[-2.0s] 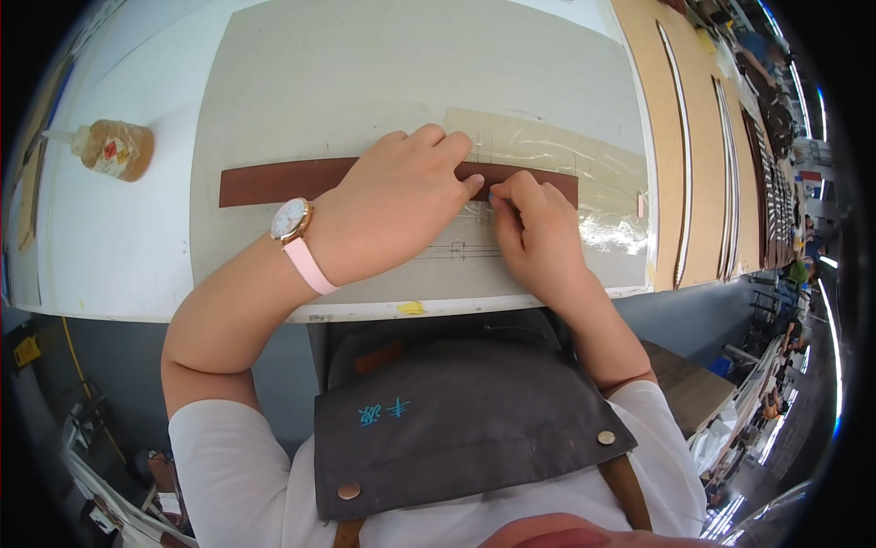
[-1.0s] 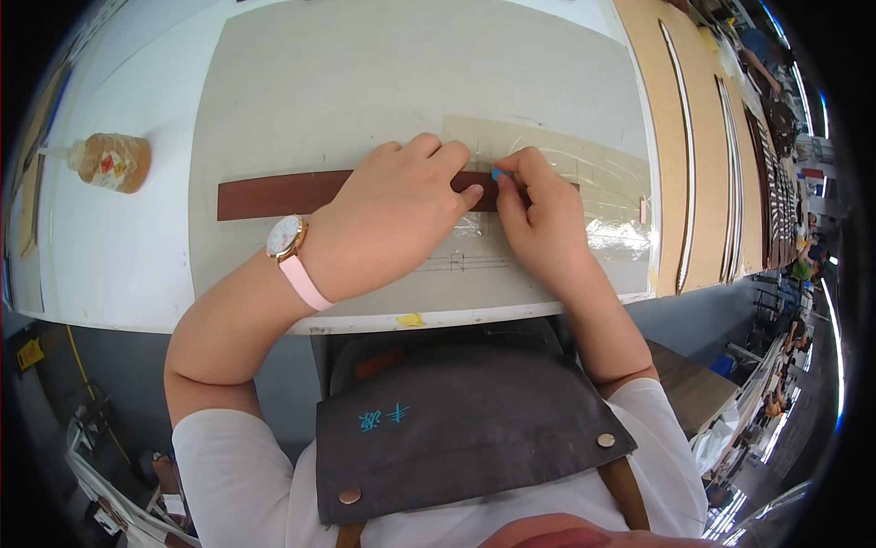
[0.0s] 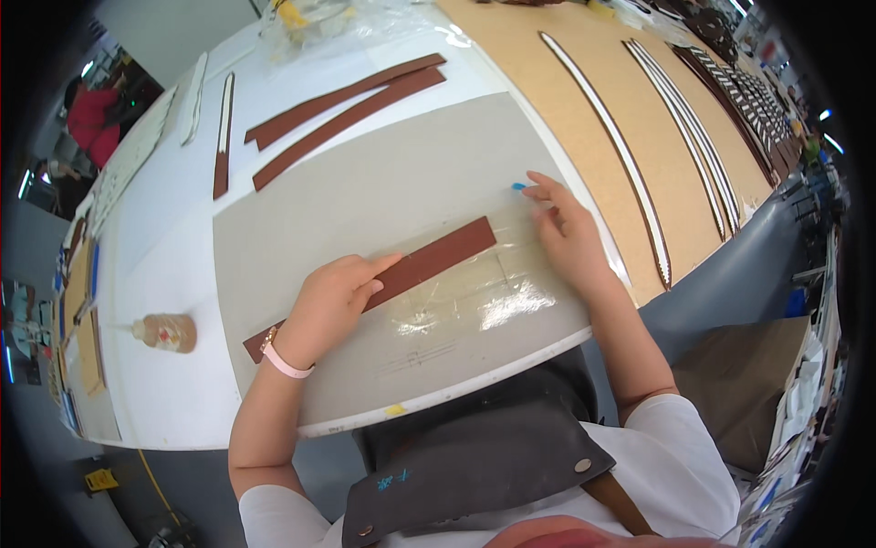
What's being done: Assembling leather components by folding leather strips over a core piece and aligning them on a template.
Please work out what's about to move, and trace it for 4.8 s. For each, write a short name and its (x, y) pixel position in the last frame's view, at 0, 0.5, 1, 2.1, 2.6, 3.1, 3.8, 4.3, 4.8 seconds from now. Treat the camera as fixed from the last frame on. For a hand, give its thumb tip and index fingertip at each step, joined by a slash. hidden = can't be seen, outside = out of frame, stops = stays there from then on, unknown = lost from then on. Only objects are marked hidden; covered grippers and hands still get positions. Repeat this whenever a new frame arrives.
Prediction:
folded brown leather strap: (383, 284) (352, 97) (347, 102) stops
small blue chalk disc: (519, 186) (527, 155) stops
brown leather strip with white core: (623, 151) (623, 151) (614, 143) (453, 326) (454, 338) (442, 343) (434, 339) (429, 310) (426, 307)
bunch of white-cored leather strips: (691, 132) (691, 132) (691, 132) (691, 132) (690, 136) (631, 133) (615, 159) (632, 192) (632, 192)
brown leather strip with white core: (704, 126) (704, 126) (704, 126) (704, 126) (703, 132) (645, 112) (637, 134) (637, 140) (662, 154)
left hand: (375, 284)/(396, 253) (352, 147)/(355, 105) (516, 209)/(555, 154) (354, 378)/(357, 342) (375, 381)/(361, 353) (386, 389)/(362, 360) (381, 385)/(363, 351) (337, 337)/(342, 331) (327, 324)/(342, 311)
right hand: (536, 212)/(533, 180) (581, 216)/(599, 176) (640, 253)/(642, 233) (616, 166)/(626, 144) (676, 124)/(696, 131) (616, 145)/(640, 134) (578, 237)/(583, 202) (655, 196)/(664, 181) (680, 218)/(687, 207)

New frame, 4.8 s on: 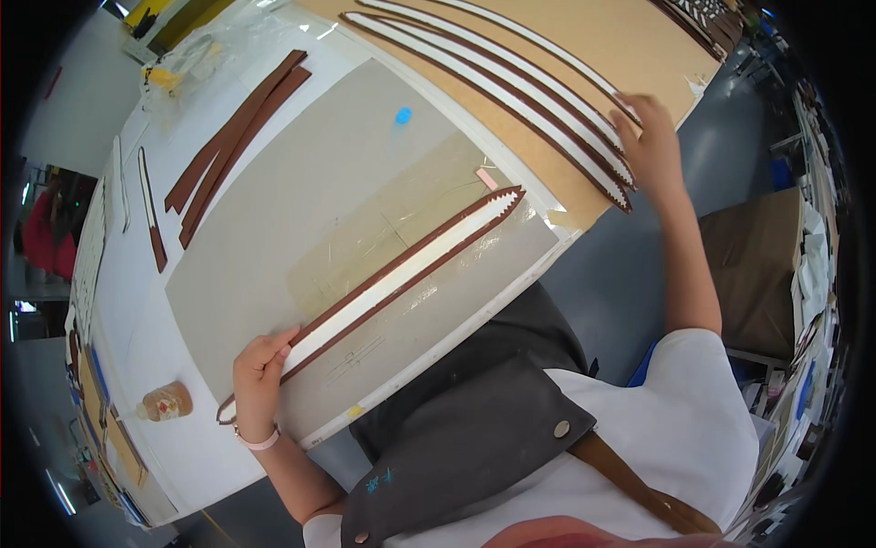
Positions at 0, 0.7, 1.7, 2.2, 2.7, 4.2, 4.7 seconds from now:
brown leather strip with white core: (367, 300) (356, 294) (350, 289) (347, 292) (347, 293) (336, 302) (329, 313)
left hand: (283, 349)/(292, 332) (266, 362)/(274, 345) (376, 304)/(387, 265) (374, 286)/(400, 257) (376, 284)/(407, 256) (376, 287)/(406, 257) (381, 292)/(414, 260)
right hand: (613, 117)/(618, 103) (477, 247)/(470, 205) (483, 241)/(474, 200) (480, 243)/(477, 204) unknown

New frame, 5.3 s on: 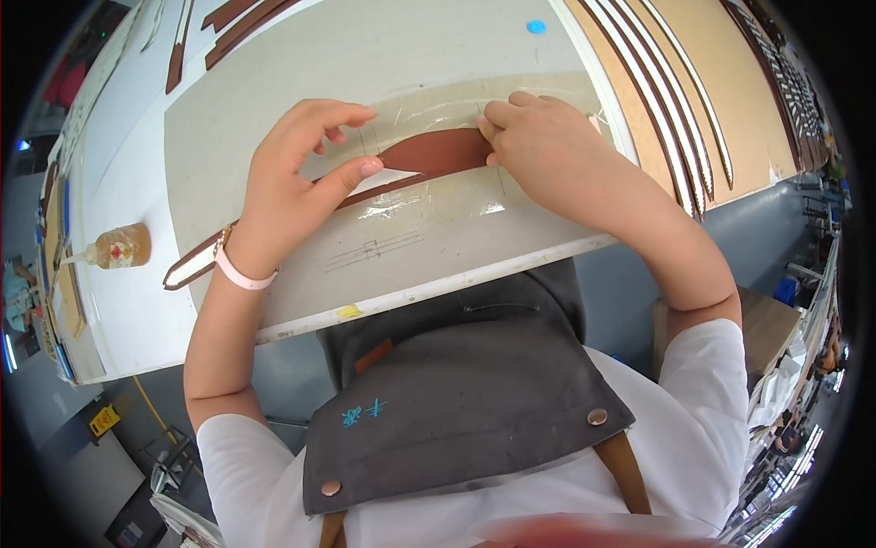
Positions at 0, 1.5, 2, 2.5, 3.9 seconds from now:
brown leather strip with white core: (345, 192) (326, 196) (328, 195) (326, 198) (321, 222)
left hand: (382, 176)/(390, 133) (427, 183)/(475, 157) (387, 192)/(415, 163) (389, 200)/(423, 173) (439, 175)/(450, 168)
right hand: (509, 152)/(506, 154) (512, 196)/(492, 160) (501, 203)/(492, 169) (479, 212)/(475, 167) (503, 147)/(512, 187)

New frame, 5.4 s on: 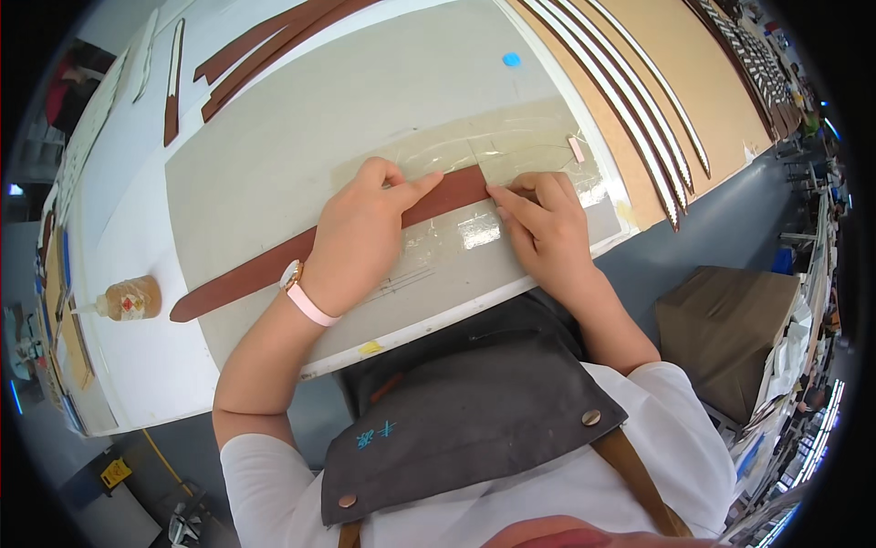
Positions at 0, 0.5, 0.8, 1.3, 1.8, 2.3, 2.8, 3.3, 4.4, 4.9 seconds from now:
small blue chalk disc: (511, 59) (511, 59) (511, 59) (511, 59) (511, 59) (511, 59) (520, 58) (426, 199) (413, 193) (389, 198)
brown leather strip with white core: (328, 241) (332, 239) (332, 236) (331, 236) (327, 240) (324, 242) (317, 250) (303, 254) stops
left hand: (389, 211)/(435, 179) (426, 228)/(434, 184) unknown
right hand: (509, 209)/(497, 189) (507, 210)/(497, 186) (498, 221)/(487, 199) (493, 222)/(481, 196) (497, 219)/(490, 196) (511, 199)/(500, 175) (518, 62)/(519, 56) (444, 188)/(432, 183) (426, 198)/(425, 189) (407, 204)/(405, 200)

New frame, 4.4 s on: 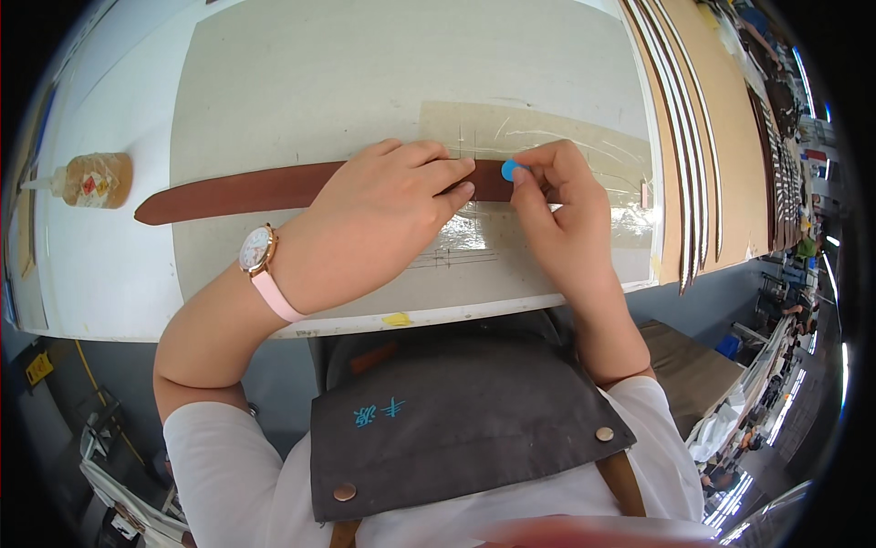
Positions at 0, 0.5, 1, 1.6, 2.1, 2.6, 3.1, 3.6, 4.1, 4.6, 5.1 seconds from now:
small blue chalk disc: (509, 170) (477, 162) (512, 103) stops
brown leather strip with white core: (342, 184) (343, 187) (349, 182) (350, 212) (463, 175) (459, 181) (451, 179) (458, 174) (466, 184) (448, 173) (449, 173)
left hand: (428, 214)/(462, 188) (430, 218)/(460, 193) (436, 207)/(466, 164) unknown
right hand: (512, 179)/(517, 170) (486, 175)/(490, 170) (530, 131)/(539, 106) (419, 382)/(403, 191) (563, 209)/(589, 163) (563, 227)/(591, 199) (565, 229)/(591, 200) (568, 227)/(592, 196) (568, 234)/(589, 206) (566, 223)/(586, 195) (568, 226)/(588, 198)

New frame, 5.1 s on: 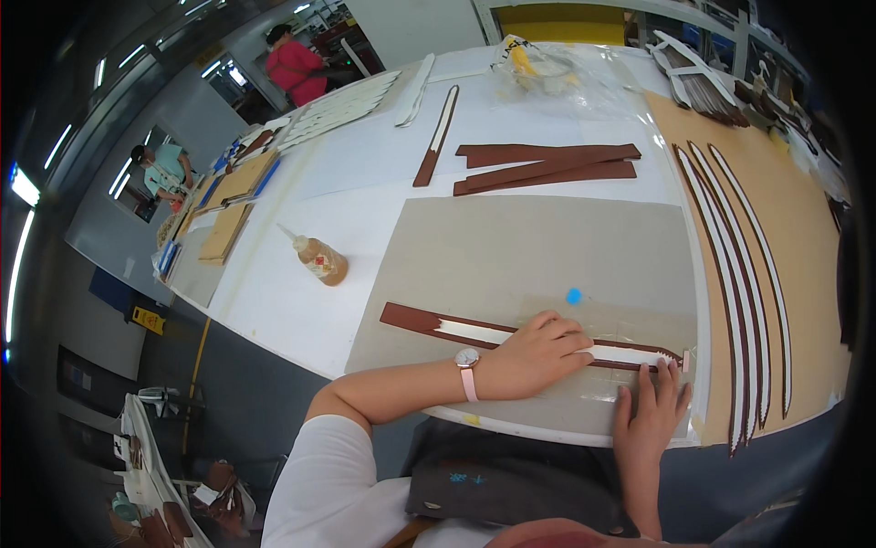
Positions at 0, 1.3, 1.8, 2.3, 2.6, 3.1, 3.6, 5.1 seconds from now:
brown leather strip with white core: (541, 344) (549, 342) (556, 343) (559, 342) (556, 342) (558, 343) (553, 340) (528, 343)
left hand: (562, 370)/(586, 358) (559, 361)/(591, 356) (568, 361)/(604, 359) (568, 363)/(605, 361) (569, 362)/(606, 361) (569, 359)/(608, 360) (570, 358)/(607, 358) (537, 370)/(554, 361)

